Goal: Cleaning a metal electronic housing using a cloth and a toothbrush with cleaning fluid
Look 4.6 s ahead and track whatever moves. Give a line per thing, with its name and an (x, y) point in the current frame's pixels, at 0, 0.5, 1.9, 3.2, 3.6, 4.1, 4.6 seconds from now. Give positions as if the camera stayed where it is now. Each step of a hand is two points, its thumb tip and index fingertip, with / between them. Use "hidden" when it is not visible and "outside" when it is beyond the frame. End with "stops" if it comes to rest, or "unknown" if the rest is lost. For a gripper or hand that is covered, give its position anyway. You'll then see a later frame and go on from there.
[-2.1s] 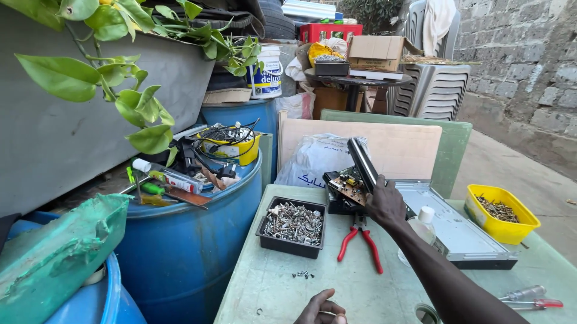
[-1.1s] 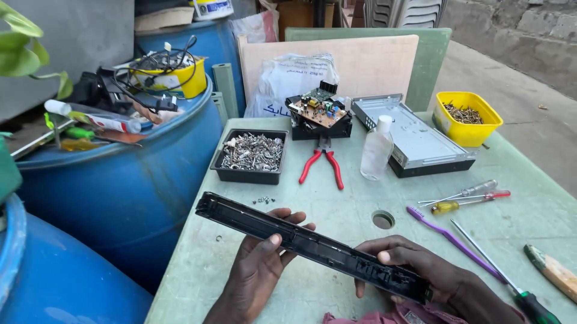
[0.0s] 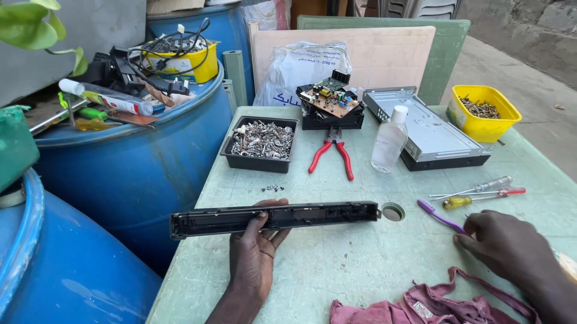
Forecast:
long black plastic front panel: (275, 219) (286, 225) (284, 229) stops
purple toothbrush: (453, 226) (403, 226) (349, 300) stops
wide wooden-handled paintbrush: (568, 265) (568, 265) hidden (377, 211) (381, 203) (409, 196) (407, 194)
left hand: (266, 214)/(274, 202) (280, 216)/(290, 206) (259, 219)/(287, 211) (288, 228)/(293, 216) stops
right hand: (455, 239)/(468, 243) (412, 231)/(406, 239) unknown

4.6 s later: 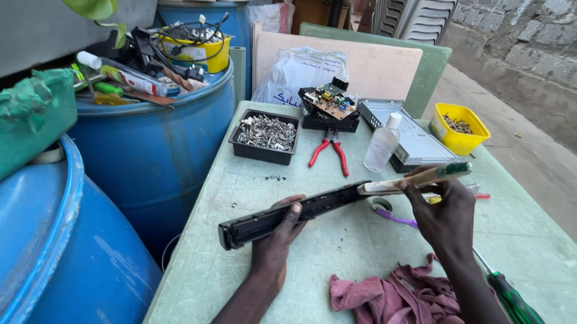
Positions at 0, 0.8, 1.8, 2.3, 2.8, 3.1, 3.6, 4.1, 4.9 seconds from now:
long black plastic front panel: (298, 212) (296, 213) (322, 235) (303, 211) (292, 206) (288, 199) (294, 203) (301, 205) (318, 196)
wide wooden-handled paintbrush: (408, 182) (402, 187) (476, 210) (492, 214) (462, 205) (444, 208) (379, 194) (386, 196) (408, 197)
left hand: (298, 205)/(302, 199) (296, 204)/(300, 200) (328, 240)/(339, 221) (308, 213)/(301, 192) (259, 197)/(262, 186) (227, 201)/(258, 185) (250, 197)/(281, 191) (258, 200)/(289, 193) (290, 216)/(274, 194)
right hand: (397, 182)/(400, 180) (391, 188)/(397, 179) (462, 204)/(476, 202) (482, 211)/(491, 207) (479, 213)/(474, 213) (433, 207)/(430, 201) (370, 193)/(369, 189) (374, 196)/(375, 192) (397, 198)/(396, 193)

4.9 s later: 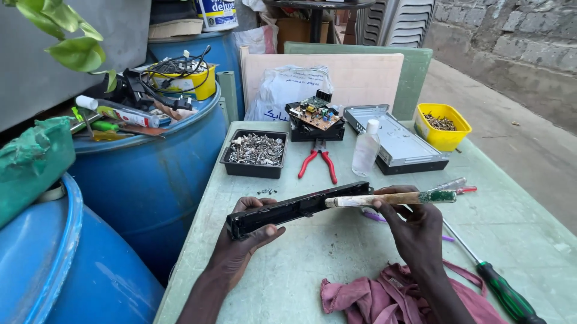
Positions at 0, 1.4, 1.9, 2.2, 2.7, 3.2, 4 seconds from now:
long black plastic front panel: (302, 207) (322, 209) (332, 206) (330, 210) (327, 211) (327, 210) (325, 216)
wide wooden-handled paintbrush: (386, 200) (339, 231) (362, 236) (462, 237) (534, 199) (447, 200) (389, 188)
left hand: (276, 228)/(261, 209) (271, 227)/(289, 214) (290, 227)/(295, 216) (281, 221)/(289, 219) (277, 221)/(293, 220) (292, 223)/(296, 216) (302, 242)/(305, 219)
right hand: (375, 202)/(374, 197) (334, 235)/(336, 225) (359, 237)/(359, 229) (469, 236)/(466, 229) (548, 176)/(555, 201) (456, 190)/(460, 191) (380, 179)/(391, 182)

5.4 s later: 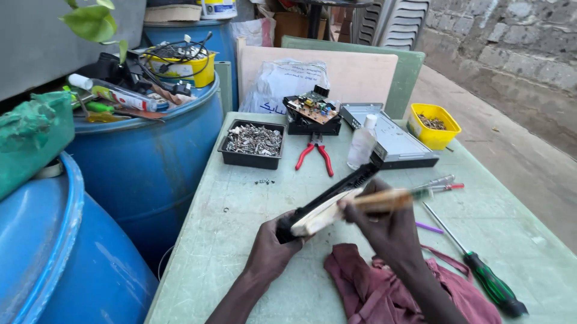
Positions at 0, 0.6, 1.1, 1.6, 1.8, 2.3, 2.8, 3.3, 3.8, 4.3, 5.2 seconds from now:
long black plastic front panel: (326, 198) (330, 201) (332, 202) (333, 200) (330, 198) (331, 201) (333, 202) (338, 205) (338, 209) (336, 207) (338, 203)
wide wooden-handled paintbrush: (353, 206) (393, 174) (531, 237) (499, 282) (509, 226) (407, 168) (409, 182) (411, 177) (408, 174) (394, 188) (387, 211)
left hand: (313, 236)/(313, 210) (313, 236)/(311, 210) (314, 231)/(308, 211) (312, 239)/(305, 209) (309, 237)/(309, 209) (313, 236)/(310, 207) (303, 243)/(310, 208) (302, 247)/(311, 208) (305, 249)/(311, 209) (308, 248)/(312, 209) (314, 244)/(311, 206)
right hand: (338, 205)/(356, 212) (385, 167)/(395, 173) (545, 183)/(516, 203) (513, 245)/(509, 257) (531, 192)/(515, 207) (419, 157)/(415, 160) (424, 171)/(419, 171) (423, 165)/(419, 168) (420, 163)/(420, 171) (407, 175)/(401, 178) (388, 201)/(385, 208)

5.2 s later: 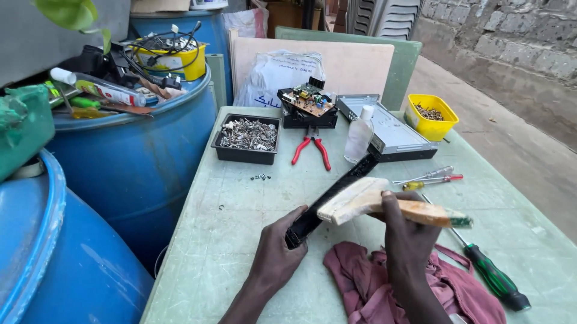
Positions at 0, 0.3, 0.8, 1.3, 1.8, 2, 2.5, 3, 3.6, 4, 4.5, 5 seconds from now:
long black plastic front panel: (331, 196) (326, 201) (332, 200) (330, 196) (332, 194) (328, 192) (290, 200) (338, 215) (329, 238) (313, 225) (314, 211) (316, 212)
wide wooden-handled paintbrush: (380, 203) (380, 178) (460, 163) (551, 224) (538, 247) (511, 232) stops
clear bottle with white cap: (359, 136) (359, 136) (359, 136) (359, 136) (359, 136) (359, 136) (359, 136) (359, 136) (359, 136) (362, 143) (417, 205) (416, 222)
left hand: (308, 239)/(304, 200) (304, 240)/(304, 202) (299, 241)/(302, 203) (313, 230)/(302, 201) (287, 205)/(294, 197) (284, 211)/(291, 198) (245, 246)/(251, 231) (315, 261)/(270, 208) (275, 246)/(274, 215) (261, 241)/(262, 215) (269, 239)/(266, 210) (272, 244)/(268, 211)
right hand: (382, 193)/(378, 200) (387, 166)/(385, 170) (470, 154)/(472, 154) outside outside (570, 273)/outside (361, 265)/(362, 224) (372, 231)/(350, 210) (362, 142)/(376, 127) (355, 135)/(370, 115) (397, 192)/(386, 151) (392, 219)/(384, 182)

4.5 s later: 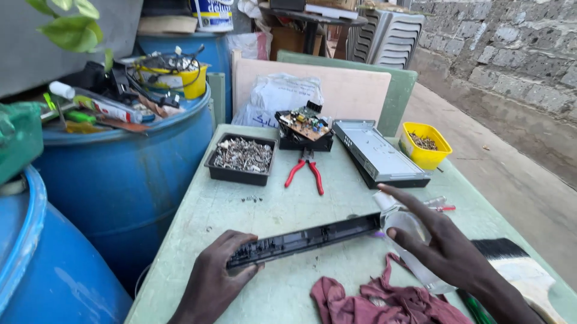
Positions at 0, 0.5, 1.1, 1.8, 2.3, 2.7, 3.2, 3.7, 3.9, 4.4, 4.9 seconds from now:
long black plastic front panel: (307, 240) (309, 241) (304, 244) (311, 244) (312, 244) (298, 233) (298, 239) (299, 234) (295, 239) (291, 242) (297, 239)
clear bottle with white cap: (411, 241) (409, 257) (398, 241) (417, 239) (422, 236) (332, 250) (336, 248) (346, 245) (340, 240) (336, 236) (349, 225)
left hand: (259, 268)/(258, 236) (262, 272)/(259, 238) (263, 275)/(258, 238) (262, 278)/(259, 238) (264, 276)/(260, 238) (266, 266)/(261, 237) (266, 267)/(257, 242) (271, 262)/(257, 239) (274, 264)/(259, 244) stops
right hand: (390, 227)/(381, 184) (385, 253)/(378, 213) (383, 245)/(377, 227) (401, 241)/(399, 217) (404, 234)/(404, 213) (320, 259)/(314, 231) (319, 255)/(314, 228) (327, 246)/(327, 229) (322, 246)/(319, 226) (320, 242)/(316, 216) (332, 232)/(328, 217)

